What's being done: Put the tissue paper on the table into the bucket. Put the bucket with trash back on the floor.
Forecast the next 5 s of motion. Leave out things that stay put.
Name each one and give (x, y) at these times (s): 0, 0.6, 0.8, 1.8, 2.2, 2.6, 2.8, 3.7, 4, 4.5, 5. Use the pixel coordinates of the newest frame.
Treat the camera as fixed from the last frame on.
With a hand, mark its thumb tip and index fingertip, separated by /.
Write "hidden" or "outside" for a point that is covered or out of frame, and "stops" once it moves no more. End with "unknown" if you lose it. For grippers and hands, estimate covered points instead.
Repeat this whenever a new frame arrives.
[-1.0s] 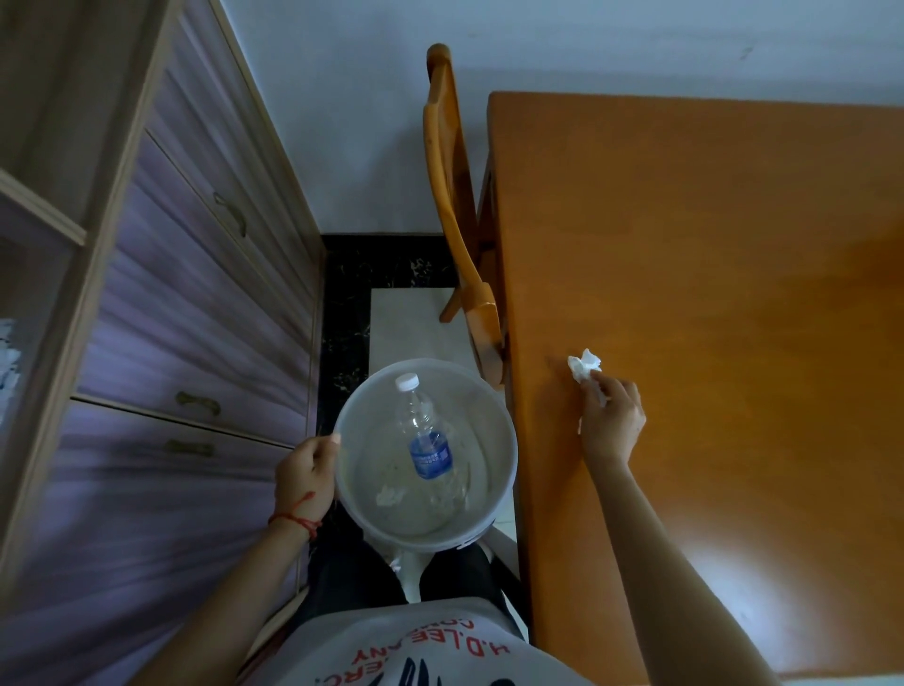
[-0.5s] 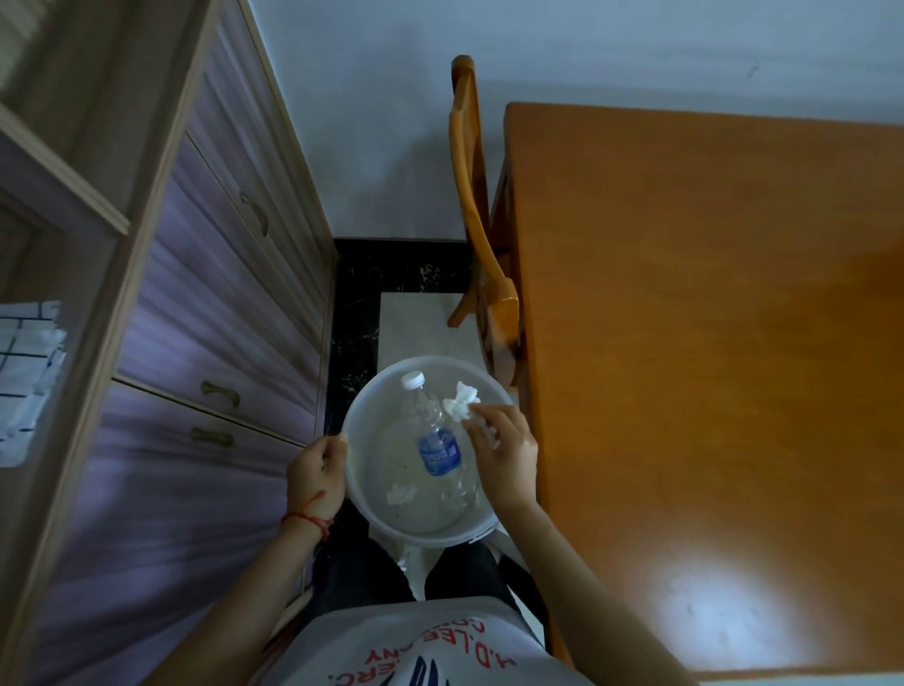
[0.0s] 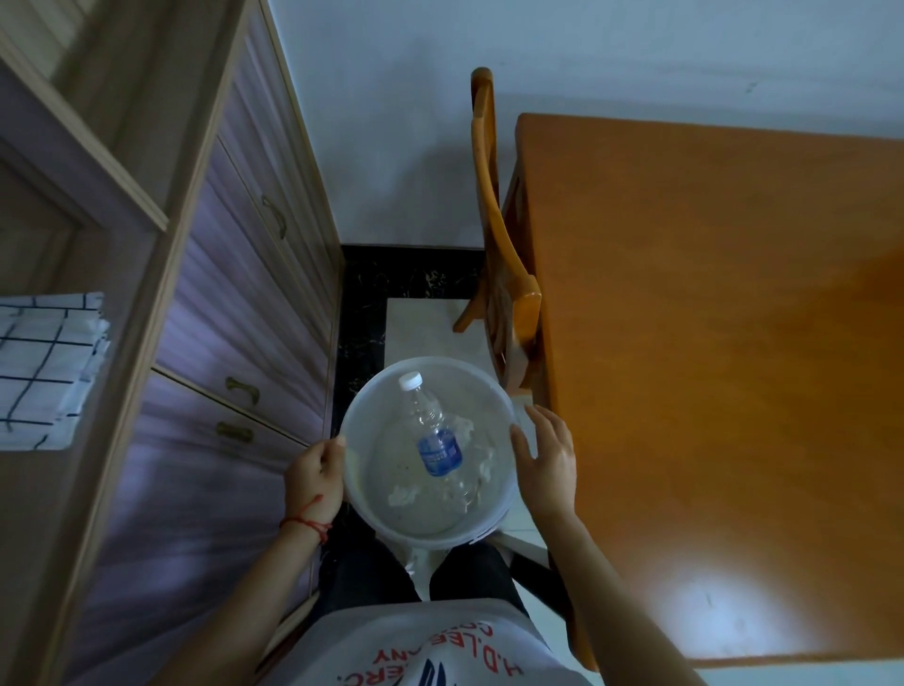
translucent plastic bucket: (429, 453) (426, 517) (430, 572) outside outside outside outside outside outside outside outside
crumpled white tissue: (472, 443) (470, 509) (480, 563) outside outside outside outside outside outside outside outside
left hand: (339, 435)/(344, 468) (328, 496)/(331, 530) (326, 561)/(330, 600) outside outside outside outside outside outside outside outside
right hand: (513, 426)/(526, 405) (520, 489)/(504, 487) (528, 534)/(513, 535) outside outside outside outside outside outside outside outside

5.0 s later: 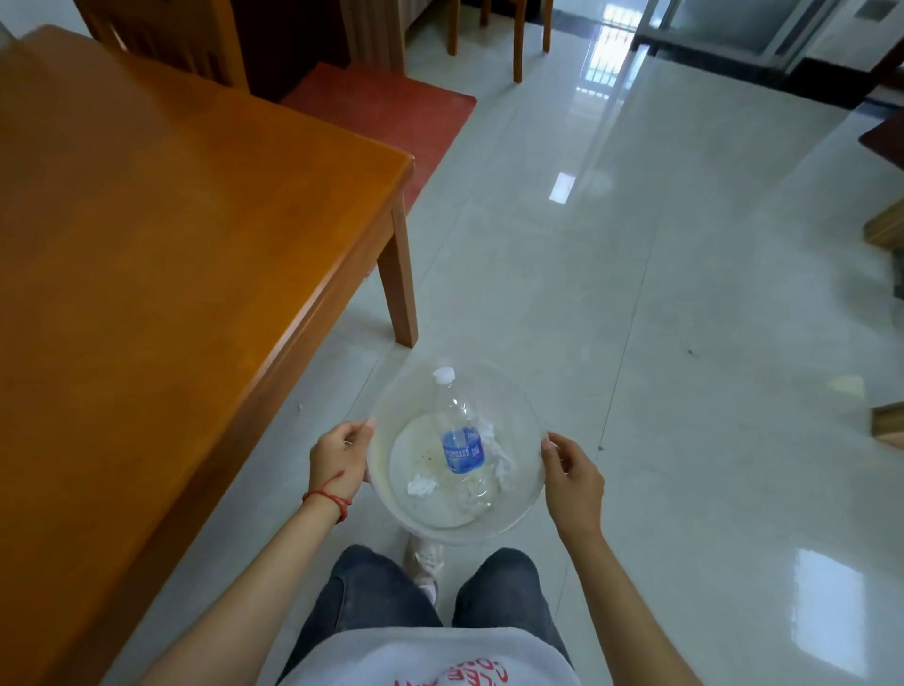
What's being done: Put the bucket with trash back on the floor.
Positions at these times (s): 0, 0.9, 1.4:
translucent plastic bucket: (456, 450) (447, 364) (431, 373)
crumpled white tissue: (494, 450) (467, 349) (449, 362)
left hand: (370, 418)/(376, 438) (394, 358)/(395, 365) (392, 366)/(394, 370)
right hand: (548, 440)/(540, 433) (496, 352)/(493, 350) (470, 365)/(470, 363)

